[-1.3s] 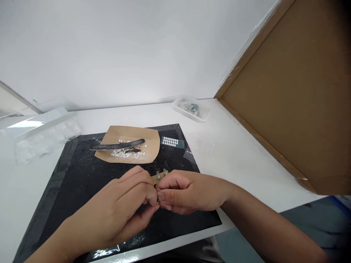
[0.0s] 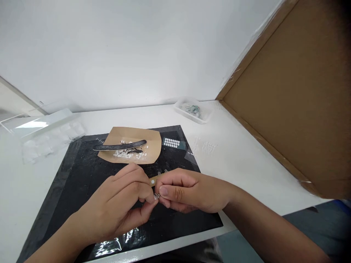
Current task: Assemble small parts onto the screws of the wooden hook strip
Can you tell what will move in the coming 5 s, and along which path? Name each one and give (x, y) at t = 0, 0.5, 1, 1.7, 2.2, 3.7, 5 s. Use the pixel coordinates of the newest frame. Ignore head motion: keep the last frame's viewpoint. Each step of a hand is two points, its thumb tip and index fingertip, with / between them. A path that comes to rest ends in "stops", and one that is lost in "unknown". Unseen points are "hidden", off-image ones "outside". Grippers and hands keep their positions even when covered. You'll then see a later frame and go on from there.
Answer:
small metal screw stand: (157, 197) (156, 192) (155, 187) (150, 175) (151, 170) (160, 168) (154, 179)
left hand: (150, 194)/(152, 204) (149, 190)/(157, 189) (146, 186)/(157, 183) (145, 178)/(146, 180) (144, 172)/(148, 175) (126, 147)/(133, 152) (153, 204)/(145, 179)
right hand: (160, 195)/(171, 205) (161, 192)/(167, 201) (158, 189)/(160, 202) (154, 174)/(147, 192) (150, 175)/(147, 182) (156, 167)/(150, 166) (154, 181)/(153, 178)

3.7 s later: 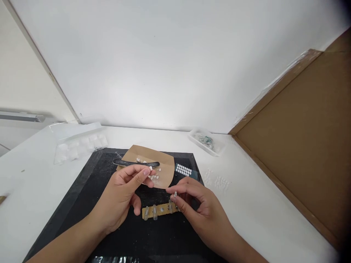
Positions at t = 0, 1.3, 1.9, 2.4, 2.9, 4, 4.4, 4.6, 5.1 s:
small metal screw stand: (175, 195) (165, 205) (163, 210) stops
left hand: (149, 168)/(151, 173) (162, 235)/(157, 204) (161, 227)/(158, 208) (158, 217)/(162, 204) (158, 212)/(162, 203) (145, 172)/(152, 171) (135, 165)/(141, 143) (138, 166)/(142, 154) (138, 169)/(139, 164)
right hand: (171, 193)/(165, 190) (165, 208)/(164, 204) (163, 212)/(163, 209) (165, 213)/(162, 206) (168, 209)/(165, 210) (207, 162)/(197, 155) (205, 158)/(203, 156) (205, 156)/(202, 167) (198, 164)/(197, 151)

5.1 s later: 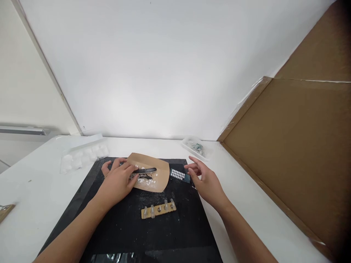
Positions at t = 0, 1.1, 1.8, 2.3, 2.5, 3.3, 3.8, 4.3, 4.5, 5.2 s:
black curved nail file: (139, 171) (141, 162) (140, 163) (142, 164) (142, 165) (142, 162) (138, 158) (141, 161) (142, 162) (144, 162)
clear plastic box of small parts: (196, 148) (196, 148) (196, 148) (198, 155) (199, 159) stops
left hand: (137, 174)/(138, 170) (139, 167)/(137, 160) (138, 169)/(134, 163) (139, 170)/(136, 164) (139, 171)/(135, 164) (137, 169)/(134, 165) (135, 166)/(132, 155) (136, 168)/(132, 157) (136, 169)/(133, 159) (139, 170)/(138, 169)
right hand: (190, 168)/(189, 157) (206, 167)/(217, 147) (196, 149)/(196, 147) (201, 162)/(197, 156) (202, 161)/(200, 155) (199, 158)/(203, 157) (200, 156)/(204, 153) (198, 152)/(202, 154) (200, 153)/(200, 152) (202, 142)/(200, 148)

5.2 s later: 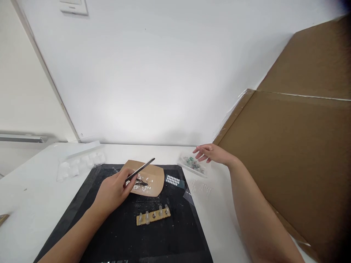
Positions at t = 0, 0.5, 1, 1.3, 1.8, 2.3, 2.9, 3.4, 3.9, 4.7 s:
translucent nail tip: hidden hidden hidden hidden hidden hidden hidden hidden (192, 148) (180, 160)
left hand: (135, 177)/(134, 176) (135, 178)/(133, 176) (136, 178)/(134, 176) (136, 179)/(135, 177) (136, 179)/(134, 177) (135, 178)/(134, 176) (135, 177)/(133, 174) (134, 177)/(133, 175) (137, 180)/(136, 178) (141, 182)/(140, 179)
right hand: (195, 148)/(194, 154) (194, 167)/(193, 159) (192, 163)/(192, 159) (194, 161)/(196, 159) (185, 158)/(185, 155) (184, 161)/(184, 158) (186, 159)/(186, 156) (191, 155)/(194, 156) (191, 150)/(191, 150) (183, 160)/(181, 160)

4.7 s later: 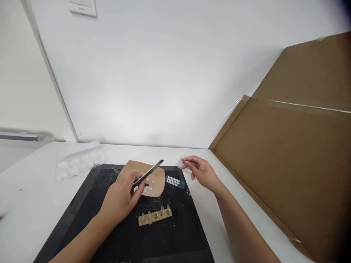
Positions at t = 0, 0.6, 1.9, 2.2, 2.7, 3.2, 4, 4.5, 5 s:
black curved nail file: (147, 174) (146, 172) (149, 173) (148, 173) (149, 172) (141, 168) (141, 166) (145, 171) (145, 171)
translucent nail tip: (182, 161) (168, 176) (155, 189) (155, 189) (156, 188) (160, 183) (152, 181) (155, 186) (195, 160)
left hand: (144, 182)/(143, 178) (145, 182)/(147, 173) (152, 194)/(156, 186) (153, 192)/(155, 186) (153, 190)/(154, 186) (147, 183)/(147, 178) (148, 181)/(146, 181) (152, 187)/(150, 188) (148, 182)/(148, 180)
right hand: (184, 161)/(182, 161) (168, 173)/(170, 174) (155, 199)/(155, 184) (156, 197)/(154, 182) (158, 192)/(155, 186) (163, 183)/(163, 184) (160, 187)/(152, 183) (158, 186)/(157, 191) (195, 159)/(195, 162)

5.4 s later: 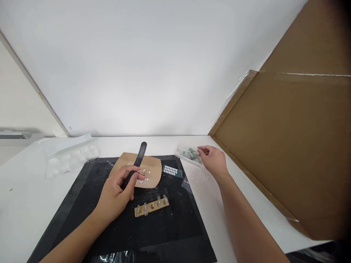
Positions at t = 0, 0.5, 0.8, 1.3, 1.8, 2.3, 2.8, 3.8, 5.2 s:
black curved nail file: (137, 164) (141, 168) (145, 175) (147, 177) (146, 176) (143, 177) (143, 176) (143, 175) (145, 172)
translucent nail tip: (198, 148) (166, 164) (153, 175) (155, 173) (151, 173) (151, 170) (150, 169) (152, 166) (152, 164)
left hand: (138, 174)/(138, 169) (142, 174)/(143, 177) (145, 179)/(149, 181) (147, 181)/(149, 187) (145, 180)/(147, 191) (143, 180)/(146, 191) (143, 179)/(145, 190) stops
right hand: (199, 150)/(197, 149) (168, 163)/(168, 161) (155, 176)/(153, 176) (157, 172)/(157, 175) (152, 171)/(156, 179) (154, 169)/(158, 178) (152, 169)/(157, 178) (154, 168)/(157, 176) (153, 166)/(156, 175)

